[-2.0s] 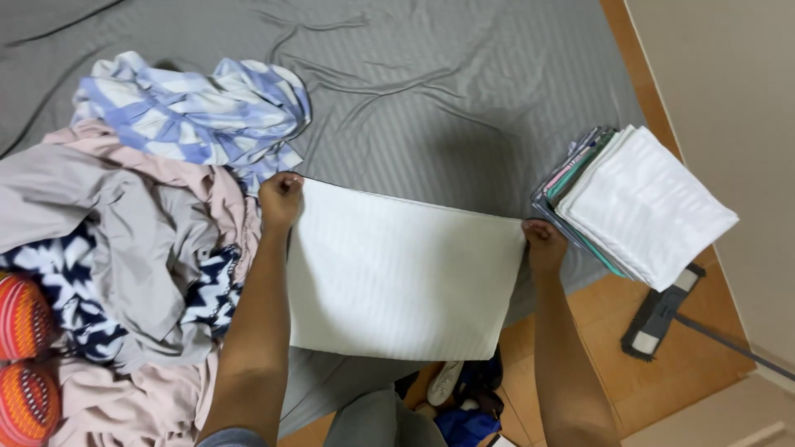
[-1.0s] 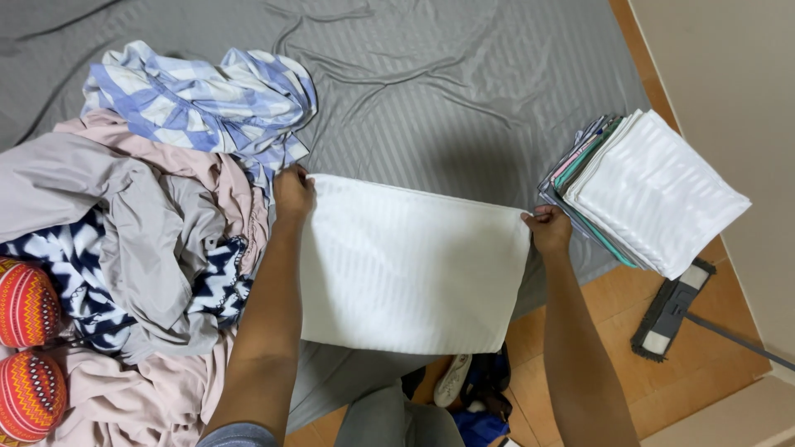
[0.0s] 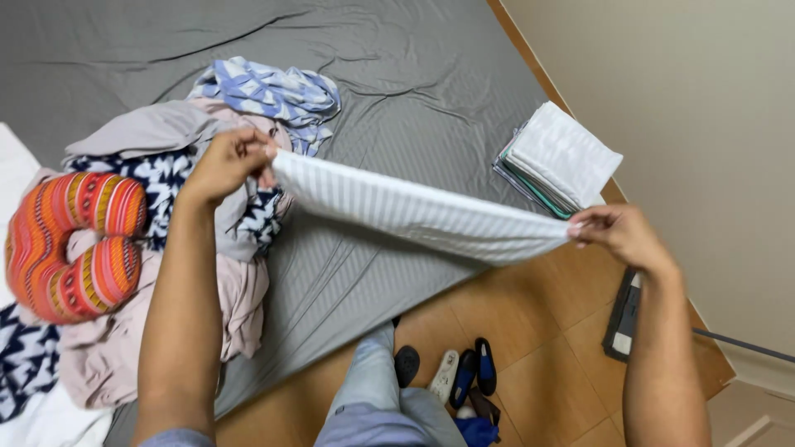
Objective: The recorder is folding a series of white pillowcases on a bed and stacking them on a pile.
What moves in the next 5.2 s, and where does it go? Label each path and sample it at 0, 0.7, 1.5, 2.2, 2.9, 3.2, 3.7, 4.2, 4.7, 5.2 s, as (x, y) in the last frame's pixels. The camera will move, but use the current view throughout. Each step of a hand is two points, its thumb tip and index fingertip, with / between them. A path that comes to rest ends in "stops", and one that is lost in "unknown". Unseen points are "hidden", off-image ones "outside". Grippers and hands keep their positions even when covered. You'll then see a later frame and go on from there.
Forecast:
white striped pillowcase: (420, 214) (414, 142) (390, 218) (393, 221) (392, 233) (394, 238) (388, 241) (401, 148) (398, 229) (398, 223)
left hand: (272, 146)/(277, 146) (249, 85)/(254, 83) (290, 254)/(287, 246) (347, 173)/(335, 151) (295, 264)/(272, 267) (385, 305)/(377, 308) (368, 303)/(370, 304) (316, 167)/(319, 162) (340, 266)/(337, 268) (346, 193)/(340, 205)
right hand: (572, 234)/(568, 230) (590, 162)/(595, 154) (452, 289)/(461, 281) (458, 192)/(473, 176) (461, 237)/(481, 226) (405, 186)/(407, 171) (417, 184)/(425, 185) (486, 119)/(489, 117) (462, 263)/(465, 263) (449, 188)/(455, 191)

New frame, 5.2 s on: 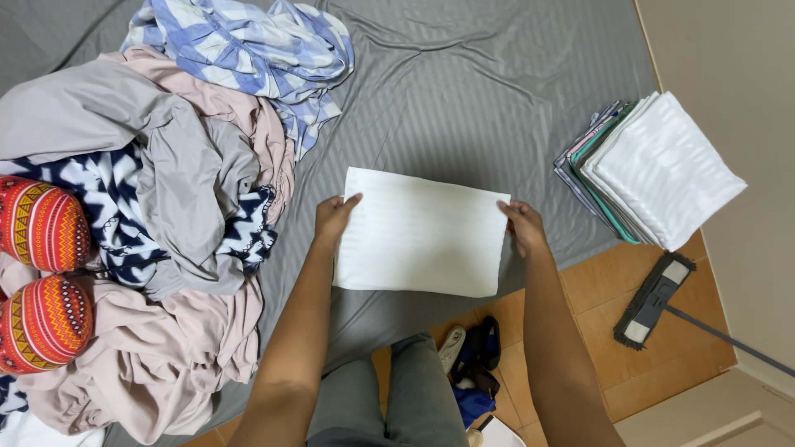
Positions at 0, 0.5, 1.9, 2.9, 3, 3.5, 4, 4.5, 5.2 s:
white striped pillowcase: (422, 235) (405, 256) (405, 257) (404, 264) (405, 262) (409, 271) (410, 276) (408, 276) (408, 266)
left hand: (361, 197)/(352, 211) (334, 320)/(332, 316) (326, 222)/(329, 224) (354, 248)/(330, 218) (340, 248)/(312, 222) (377, 321)/(367, 284) (350, 304)/(326, 287) (349, 303)/(322, 283) (477, 308)/(478, 314)
right hand: (496, 204)/(502, 205) (513, 304)/(512, 289) (481, 213)/(484, 209) (431, 232)/(443, 207) (473, 225)/(493, 203) (430, 313)/(441, 288) (481, 289)/(487, 291) (492, 291)/(494, 295) (480, 236)/(489, 239)

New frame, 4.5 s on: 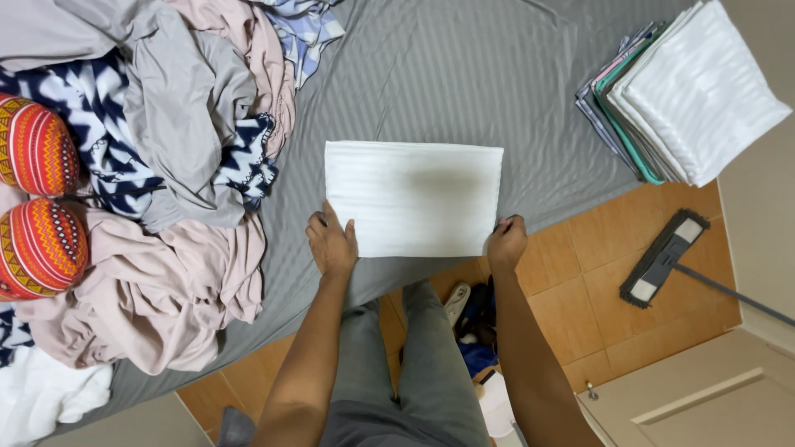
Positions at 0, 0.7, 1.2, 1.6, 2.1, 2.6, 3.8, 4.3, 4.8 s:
white striped pillowcase: (414, 200) (414, 194) (396, 199) (351, 200) (361, 191) (369, 194) (406, 214) stops
left hand: (351, 222)/(323, 200) (484, 240)/(484, 247) (425, 271)/(410, 268) (354, 269)/(357, 266) (333, 243)/(340, 258) (347, 237)/(340, 245) (375, 210)/(339, 197) (349, 190)/(349, 193) (367, 194)/(338, 179)
right hand: (502, 218)/(505, 222) (495, 157)/(504, 161) (475, 168)/(462, 146) (354, 158)/(348, 152) (328, 145)/(335, 136) (336, 157)/(345, 137) (409, 206)/(429, 187) (440, 189)/(447, 188) (438, 181)/(458, 168)

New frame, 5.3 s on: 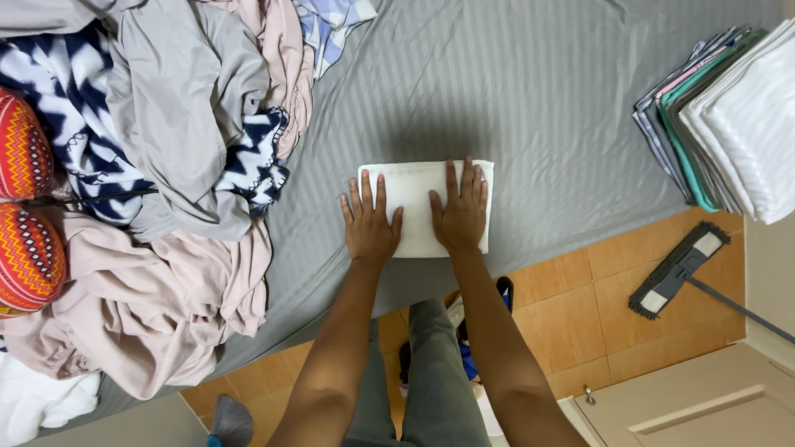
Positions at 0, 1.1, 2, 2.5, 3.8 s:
white striped pillowcase: (422, 209) (546, 293) (787, 127) outside outside
left hand: (400, 208)/(378, 177) (528, 266)/(520, 255) outside outside outside
right hand: (433, 192)/(454, 161) (610, 322)/(603, 313) outside outside outside

